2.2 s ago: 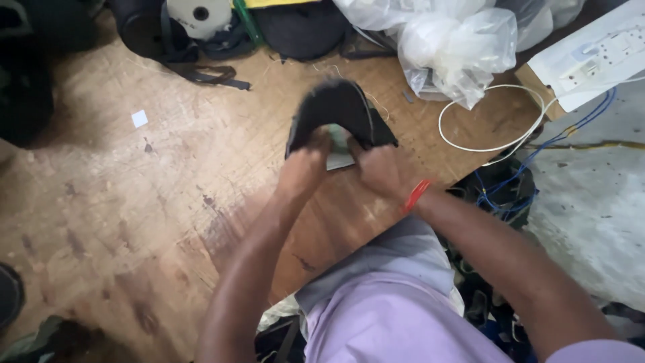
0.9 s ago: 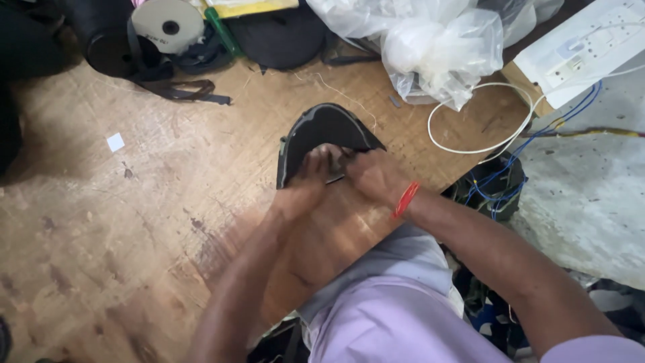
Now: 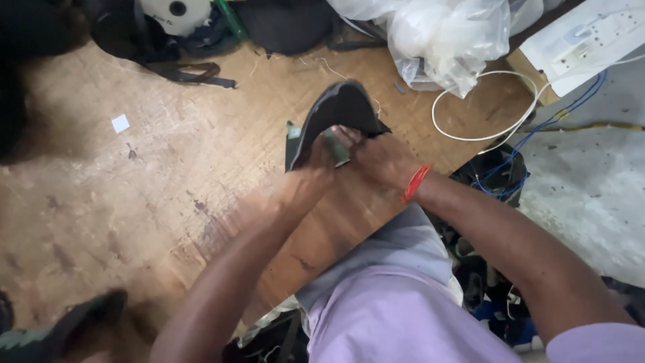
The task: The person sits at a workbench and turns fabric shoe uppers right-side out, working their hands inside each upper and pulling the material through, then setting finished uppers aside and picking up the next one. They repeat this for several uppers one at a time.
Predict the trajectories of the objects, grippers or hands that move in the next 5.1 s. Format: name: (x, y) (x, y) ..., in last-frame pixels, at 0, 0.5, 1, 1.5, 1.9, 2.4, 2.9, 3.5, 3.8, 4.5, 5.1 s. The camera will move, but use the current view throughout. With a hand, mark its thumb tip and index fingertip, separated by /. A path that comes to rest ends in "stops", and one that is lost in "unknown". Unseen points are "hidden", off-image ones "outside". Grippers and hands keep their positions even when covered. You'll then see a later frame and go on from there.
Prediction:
black and green fabric shoe upper: (333, 119) (334, 127) (331, 123) (341, 114) (361, 108) (300, 129) (311, 147) (312, 131) (317, 126) (313, 135) (310, 141)
left hand: (323, 170)/(326, 148) (326, 182)/(327, 158) (329, 186)/(332, 161) (330, 179)/(333, 159) (357, 164)/(356, 145) (306, 149)/(310, 145) (311, 158)/(312, 140) (324, 136)/(323, 125) (332, 141)/(331, 125) (313, 157)/(314, 147) (310, 162)/(310, 134)
right hand: (358, 154)/(337, 129) (359, 171)/(342, 141) (352, 151)/(338, 145) (364, 141)/(360, 136) (337, 168)/(336, 140) (336, 138)/(332, 130) (344, 139)/(332, 130) (350, 143)/(347, 135) (340, 147)/(349, 145) (353, 165)/(353, 154) (322, 201)/(322, 152)

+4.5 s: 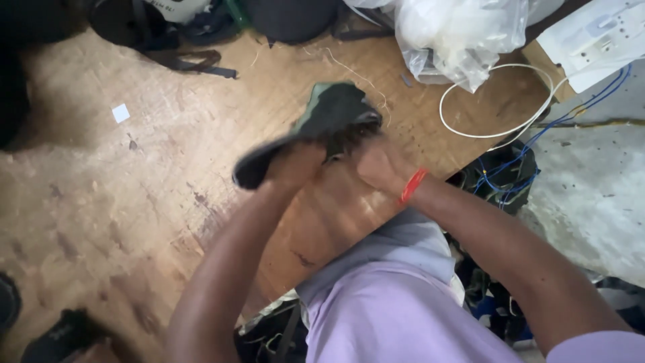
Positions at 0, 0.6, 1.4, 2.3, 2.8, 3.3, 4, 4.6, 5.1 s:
black and green fabric shoe upper: (314, 129) (311, 136) (332, 117) (337, 135) (358, 123) (353, 127) (346, 136) (342, 130) (345, 116)
left hand: (314, 151)/(316, 141) (311, 156)/(311, 128) (339, 186)/(346, 162) (339, 149)/(314, 121) (335, 153)/(330, 132) (309, 144)/(320, 125) (327, 147)/(324, 122) (324, 140)/(324, 122) (316, 146)/(315, 134)
right hand: (355, 160)/(355, 149) (322, 196)/(322, 146) (340, 156)/(335, 149) (352, 207)/(349, 198) (348, 138)/(338, 120) (328, 136)/(329, 118) (344, 140)/(334, 130) (352, 146)/(329, 127) (338, 134)/(330, 114)

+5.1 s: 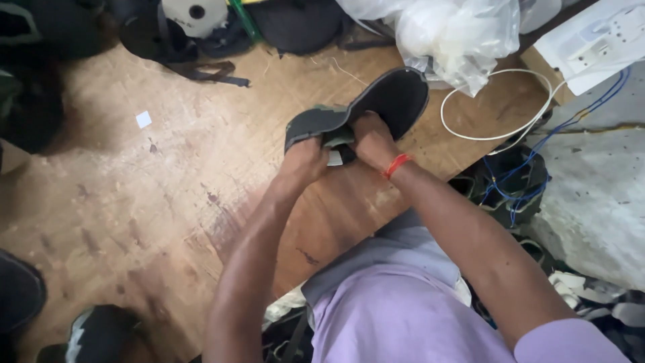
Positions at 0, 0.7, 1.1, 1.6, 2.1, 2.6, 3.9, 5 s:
black and green fabric shoe upper: (353, 119) (351, 121) (353, 118) (357, 119) (364, 119) (367, 124) (371, 127) (366, 124)
left hand: (324, 148)/(324, 137) (331, 151)/(329, 139) (332, 152)/(334, 140) (340, 165)/(344, 141) (346, 156)/(348, 140) (342, 180)/(342, 168) (376, 209)/(366, 158) (379, 200)/(366, 166)
right hand: (345, 136)/(338, 117) (352, 128)/(345, 117) (352, 127)/(348, 122) (361, 133)/(350, 123) (364, 126)/(359, 119) (372, 137)/(364, 126) (376, 143)/(360, 125) (348, 146)/(338, 141)

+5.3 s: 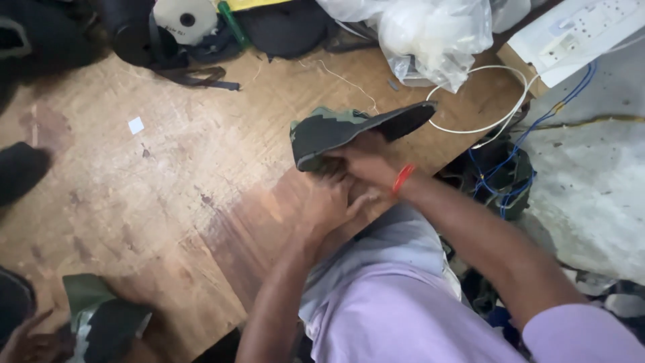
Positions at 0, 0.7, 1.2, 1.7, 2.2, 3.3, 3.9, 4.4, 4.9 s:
black and green fabric shoe upper: (351, 129) (347, 142) (361, 123) (354, 128) (350, 140) hidden hidden hidden hidden
black and green shoe upper with grey lining: (32, 32) (32, 32) (32, 32) (32, 32) (32, 32) (32, 32) outside (65, 54) (291, 139)
black shoe upper with white seam: hidden hidden hidden hidden hidden hidden hidden (165, 74) (206, 138)
left hand: (369, 194)/(355, 162) (367, 206)/(352, 185) (363, 194)/(353, 162) (358, 169)/(351, 139) (366, 205)/(363, 195) (33, 44)/outside (19, 25)/(8, 47) (168, 112)/(163, 131) (313, 143)/(304, 160)
right hand: (337, 144)/(327, 134) (341, 152)/(334, 143) (368, 142)/(353, 131) (368, 165)/(360, 163) (351, 175)/(328, 161) unknown

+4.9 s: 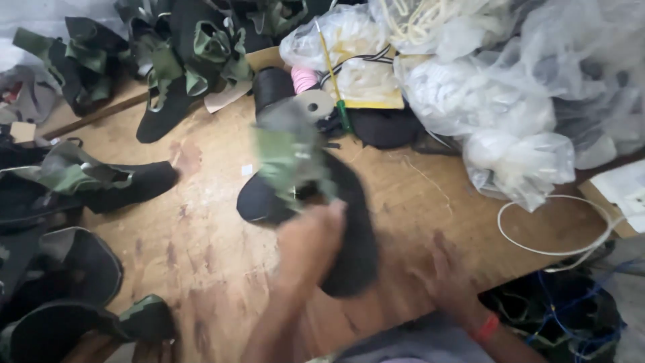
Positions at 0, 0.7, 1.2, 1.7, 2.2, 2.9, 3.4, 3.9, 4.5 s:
black and green shoe upper with grey lining: (322, 202) (401, 284) (367, 213) (359, 211) (363, 194) (364, 197) (372, 175) (372, 205) (374, 202)
left hand: (340, 208)/(330, 222) (364, 223)/(347, 183) (368, 271)/(355, 273) (366, 214)/(352, 207) (369, 229)/(365, 224) (382, 221)/(371, 203) (381, 221)/(369, 201) (379, 220)/(374, 214) (378, 217)/(372, 200)
right hand: (413, 266)/(430, 235) (430, 257)/(417, 229) (411, 204)/(404, 198) (352, 261)/(349, 254) (383, 209)/(386, 196) (380, 211)/(379, 204) (374, 194)/(379, 190) (375, 211)/(365, 207) (386, 214)/(381, 196)

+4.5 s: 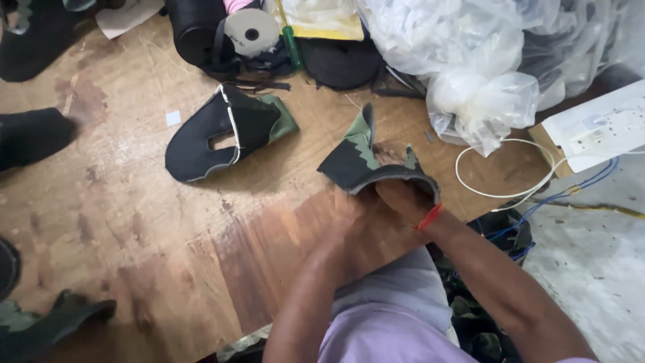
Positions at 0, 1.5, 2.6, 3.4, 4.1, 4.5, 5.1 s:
black and green shoe upper with grey lining: (371, 164) (357, 172) (365, 176) (371, 183) (370, 169) (373, 164) (374, 161)
left hand: (377, 183)/(370, 162) (343, 208)/(353, 192) (357, 178)/(362, 174) (348, 197)/(352, 179) (352, 224)/(347, 223) (355, 220)/(348, 223) (391, 195)/(392, 185)
right hand: (377, 177)/(374, 157) (367, 185)/(364, 181) (375, 198)/(374, 175) (390, 206)/(381, 176) (377, 192)/(364, 176) (379, 185)/(371, 177) (343, 209)/(346, 176)

